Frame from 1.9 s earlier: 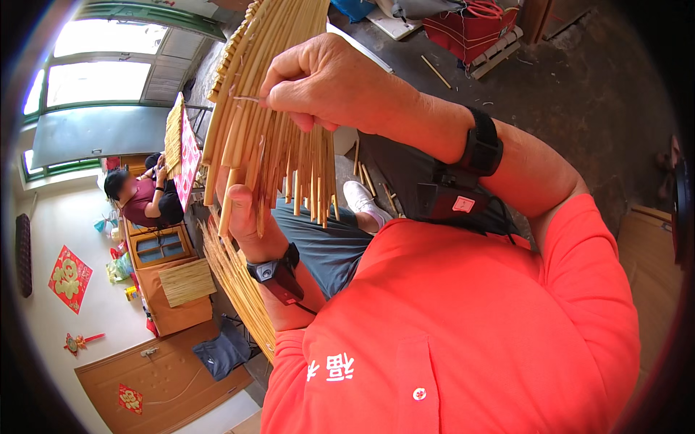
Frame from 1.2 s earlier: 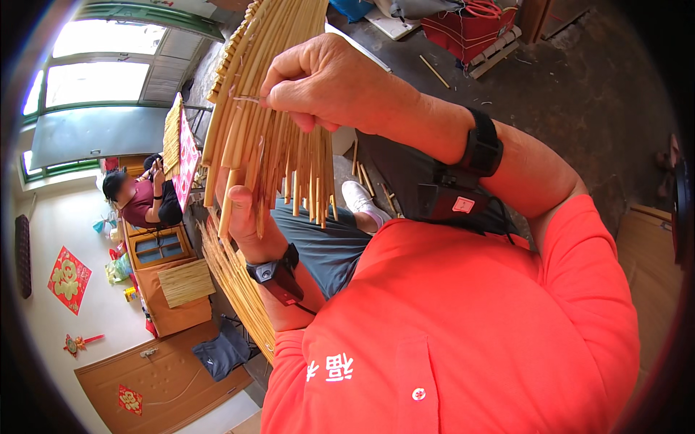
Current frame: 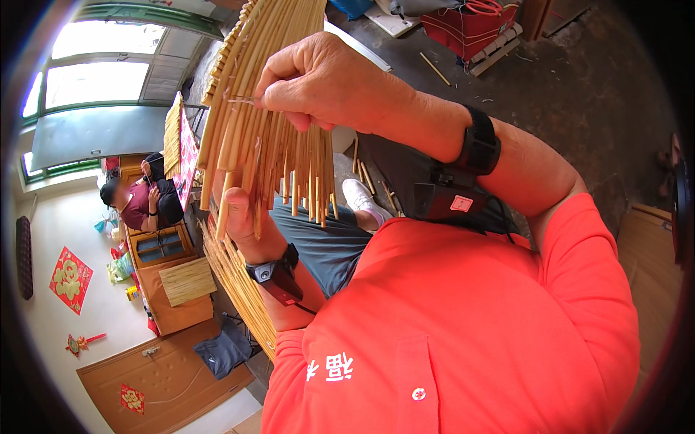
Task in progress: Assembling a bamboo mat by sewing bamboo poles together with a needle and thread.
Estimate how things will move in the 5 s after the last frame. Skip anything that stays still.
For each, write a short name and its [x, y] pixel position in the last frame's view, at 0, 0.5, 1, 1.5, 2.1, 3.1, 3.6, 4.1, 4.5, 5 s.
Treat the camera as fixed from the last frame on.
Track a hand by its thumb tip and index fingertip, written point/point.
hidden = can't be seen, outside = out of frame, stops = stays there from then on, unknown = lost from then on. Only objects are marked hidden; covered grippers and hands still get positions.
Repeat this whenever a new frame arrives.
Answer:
bamboo pole mat: [258, 76] [260, 75] [262, 75] [263, 75] [264, 75] [348, 63] [339, 52] [228, 124] [208, 100] [205, 87]
needle with pale thread: [244, 101] [247, 101] [250, 100] [251, 100] [253, 100] [428, 110] [433, 89] outside [193, 130] [165, 144]
left hand: [226, 200]/[239, 140] [225, 195]/[237, 141] [229, 197]/[240, 140] [232, 197]/[237, 139] [233, 196]/[240, 141] [416, 211]/[376, 94] [382, 209]/[353, 93] [190, 257]/[199, 174] [159, 254]/[176, 191] [162, 263]/[172, 191]
right hand: [265, 102]/[263, 110] [266, 103]/[265, 112] [277, 98]/[286, 120] [277, 98]/[284, 120] [278, 97]/[288, 119] [444, 109]/[432, 114] [458, 103]/[446, 103] outside [215, 123]/[209, 130] [182, 134]/[180, 144]

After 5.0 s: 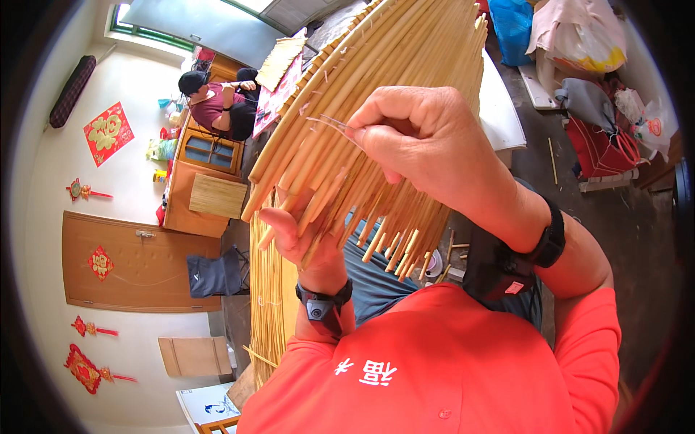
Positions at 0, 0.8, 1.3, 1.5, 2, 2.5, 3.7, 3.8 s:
bamboo pole mat: [391, 76] [395, 75] [403, 74] [406, 74] [513, 161] [534, 198] stops
needle with pale thread: [337, 124] [337, 124] [344, 126] [347, 128] [528, 212] hidden hidden hidden
left hand: [243, 221]/[295, 157] [243, 222]/[290, 155] [255, 223]/[296, 154] [258, 223]/[301, 156] [445, 330]/[458, 188] [523, 362]/[564, 267] [519, 351]/[566, 278] [518, 350]/[567, 278]
right hand: [366, 130]/[355, 137] [369, 131]/[357, 137] [377, 133]/[365, 140] [379, 136]/[370, 144] [546, 230]/[535, 231] [585, 289]/[582, 280] [591, 294]/[586, 286] [591, 294]/[586, 287]

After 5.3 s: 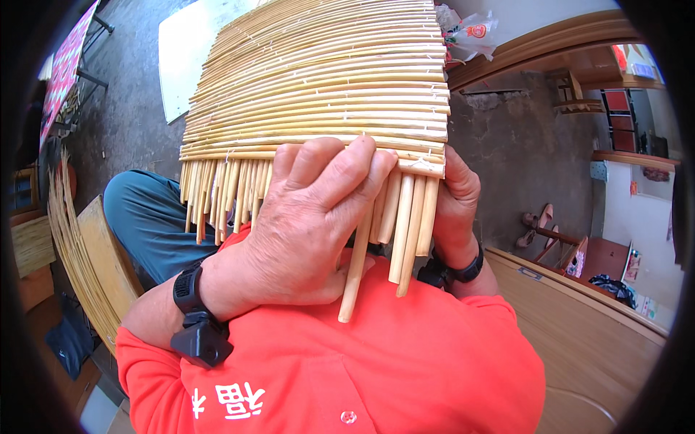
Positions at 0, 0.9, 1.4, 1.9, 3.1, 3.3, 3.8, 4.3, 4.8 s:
bamboo pole mat: [324, 78] [318, 76] [314, 75] [306, 75] [291, 76] [256, 86] [257, 75] [265, 78] [273, 77]
right hand: [412, 162]/[405, 146] [425, 161]/[416, 156] [421, 157]/[417, 154] [446, 126]/[432, 106] [429, 132]/[411, 114] [453, 134]/[469, 86] [421, 135]/[424, 123] [400, 121]/[413, 110] [393, 124]/[403, 117]

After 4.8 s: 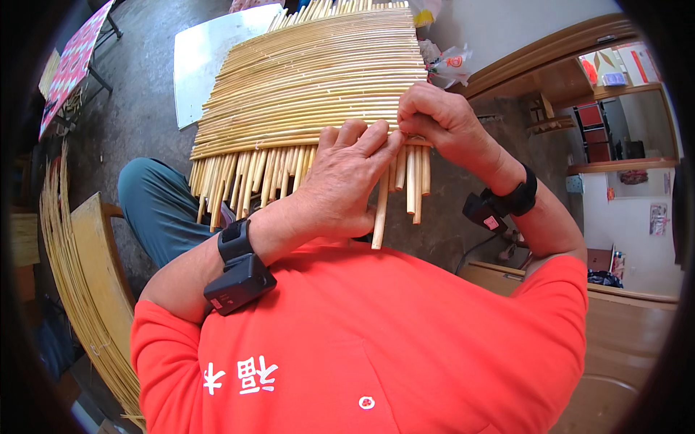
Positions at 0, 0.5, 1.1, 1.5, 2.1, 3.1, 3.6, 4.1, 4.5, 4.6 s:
bamboo pole mat: [315, 85] [320, 87] [318, 86] [318, 95] [270, 106] [267, 103] [265, 107] [265, 104] [263, 107] [263, 109]
needle with pale thread: [400, 130] [453, 55] hidden hidden hidden [292, 167] [290, 171] [292, 168] [294, 174] [296, 177]
left hand: [374, 200]/[400, 135] [365, 210]/[404, 149] [359, 208]/[401, 150] [355, 213]/[397, 162] [250, 207]/[289, 159] [254, 219]/[270, 189] [257, 226]/[268, 192] [259, 223]/[270, 189] [262, 225]/[273, 193] [261, 225]/[273, 196]
right hand: [403, 124]/[410, 119] outside outside outside outside [314, 161]/[321, 152] [317, 158]/[309, 157] [319, 160]/[317, 155] [326, 161]/[322, 157] [327, 166]/[325, 162]

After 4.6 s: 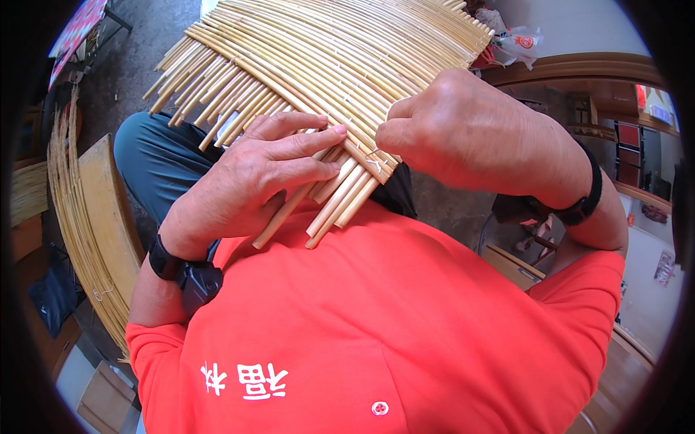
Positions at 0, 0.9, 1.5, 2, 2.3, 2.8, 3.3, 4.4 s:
bamboo pole mat: [335, 54] [358, 60] [357, 47] [355, 38] [347, 61] [265, 64] [279, 72] [287, 67]
needle with pale thread: [372, 152] [380, 161] [378, 147] [332, 136] [305, 130] [263, 124] [278, 133] [445, 25]
left hand: [313, 201]/[336, 169] [286, 195]/[313, 171] [253, 198]/[236, 165] [211, 160]/[247, 127] [228, 158]/[234, 114] [174, 229]/[168, 177] [275, 229]/[275, 206] [265, 210]/[270, 198]
right hand: [415, 147]/[415, 142] [411, 158]/[420, 155] [405, 136]/[407, 139] [394, 130]/[396, 133] [388, 140]/[385, 138] [298, 123]/[288, 131] [292, 130]/[285, 134] [478, 77]/[440, 48]

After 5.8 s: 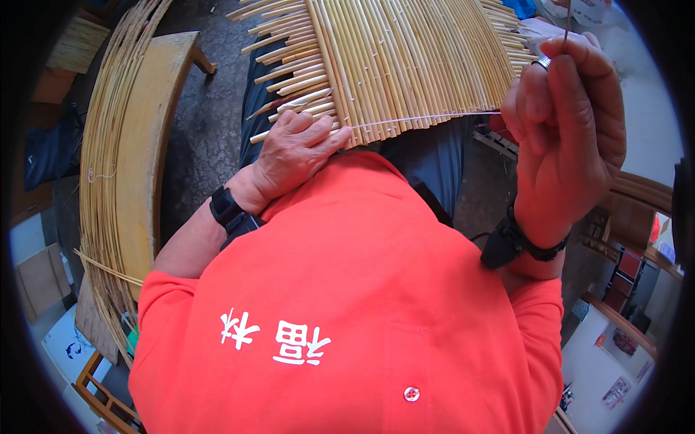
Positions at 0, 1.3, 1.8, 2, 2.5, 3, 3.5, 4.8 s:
needle with pale thread: [567, 24] [500, 14] [516, 43] [403, 89] [366, 125] [362, 126] stops
right hand: [573, 70]/[548, 33] [499, 37]/[489, 21] [519, 53]/[513, 43] [421, 91]/[416, 94] [375, 129]/[382, 131] [371, 128]/[377, 130] [371, 128]/[377, 130] [366, 124]/[373, 125]

